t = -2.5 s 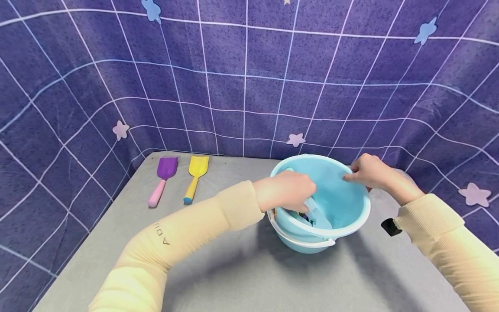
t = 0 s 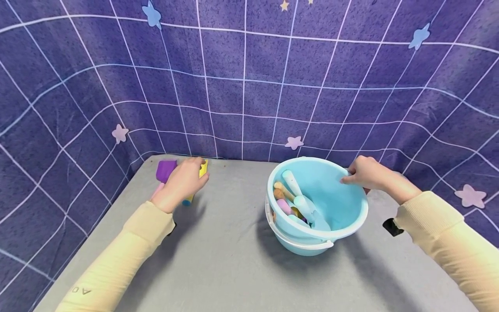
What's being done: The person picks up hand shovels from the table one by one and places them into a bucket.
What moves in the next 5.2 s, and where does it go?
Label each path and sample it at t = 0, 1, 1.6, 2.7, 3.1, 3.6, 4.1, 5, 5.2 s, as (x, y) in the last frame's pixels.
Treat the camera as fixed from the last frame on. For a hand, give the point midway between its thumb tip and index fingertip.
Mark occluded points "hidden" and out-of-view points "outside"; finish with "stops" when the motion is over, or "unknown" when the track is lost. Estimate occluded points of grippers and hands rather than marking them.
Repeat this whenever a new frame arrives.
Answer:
yellow shovel with blue-tipped handle: (196, 179) (196, 179) (194, 181) (194, 181) (194, 180) (193, 180) (190, 178) (182, 170) (183, 168)
left hand: (201, 167) (192, 178) (191, 187) (187, 183) (187, 184) (187, 186) (180, 181) (173, 176) (174, 174)

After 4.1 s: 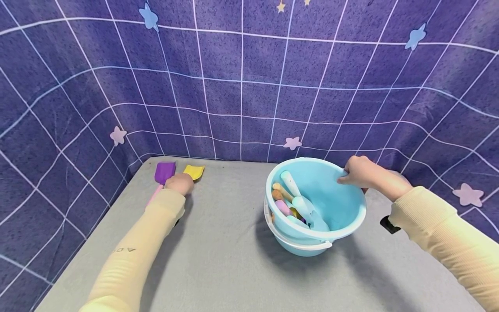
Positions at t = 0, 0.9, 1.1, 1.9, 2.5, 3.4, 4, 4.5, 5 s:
yellow shovel with blue-tipped handle: (188, 179) (181, 171) (181, 169) (185, 160) (193, 158) (220, 152) (240, 147) (253, 144) (270, 147)
left hand: (178, 183) (172, 177) (172, 176) (175, 171) (182, 166) (203, 161) (221, 155) (233, 150) (251, 149)

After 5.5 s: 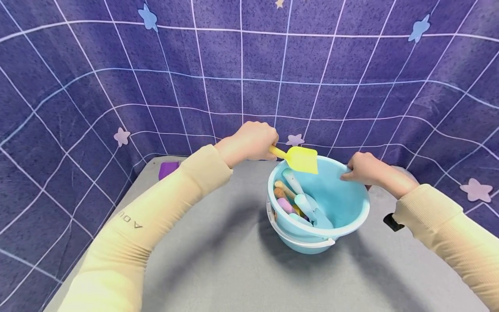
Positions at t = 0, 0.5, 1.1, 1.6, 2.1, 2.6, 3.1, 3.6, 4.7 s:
yellow shovel with blue-tipped handle: (285, 156) (296, 169) (302, 178) (305, 181) (307, 184) stops
left hand: (267, 154) (281, 163) (290, 168) (294, 171) (299, 176) (299, 178) (298, 179) (290, 172) (266, 147)

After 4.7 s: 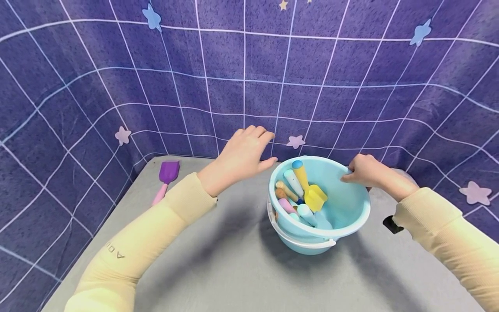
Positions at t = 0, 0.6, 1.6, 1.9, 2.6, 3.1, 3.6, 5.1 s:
left hand: (268, 148) (241, 148) (207, 162) (196, 166) (172, 182) (161, 192) (156, 188) (156, 183)

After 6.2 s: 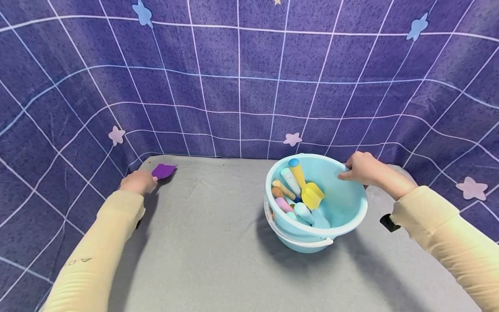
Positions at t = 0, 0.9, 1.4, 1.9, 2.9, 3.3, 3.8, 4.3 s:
purple shovel with pink handle: (154, 178) (162, 169) (171, 164) (174, 156) (211, 146) (229, 140) (255, 148) (279, 152)
left hand: (146, 179) (153, 170) (161, 168) (162, 160) (191, 150) (206, 146) (232, 152) (255, 153)

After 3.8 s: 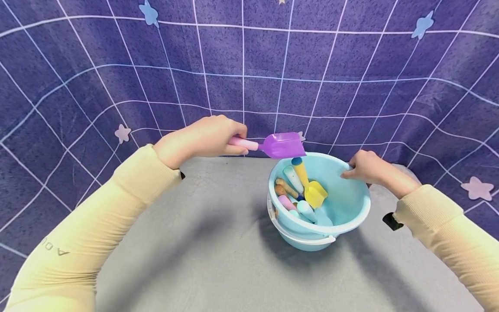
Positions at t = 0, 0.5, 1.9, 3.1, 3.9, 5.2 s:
purple shovel with pink handle: (259, 146) (282, 150) (313, 185) (311, 196) (316, 202) (315, 205)
left hand: (236, 150) (259, 151) (301, 181) (302, 191) (306, 199) (297, 180)
right hand: (343, 178) (344, 177) (344, 175) (344, 175) (344, 176) (344, 157)

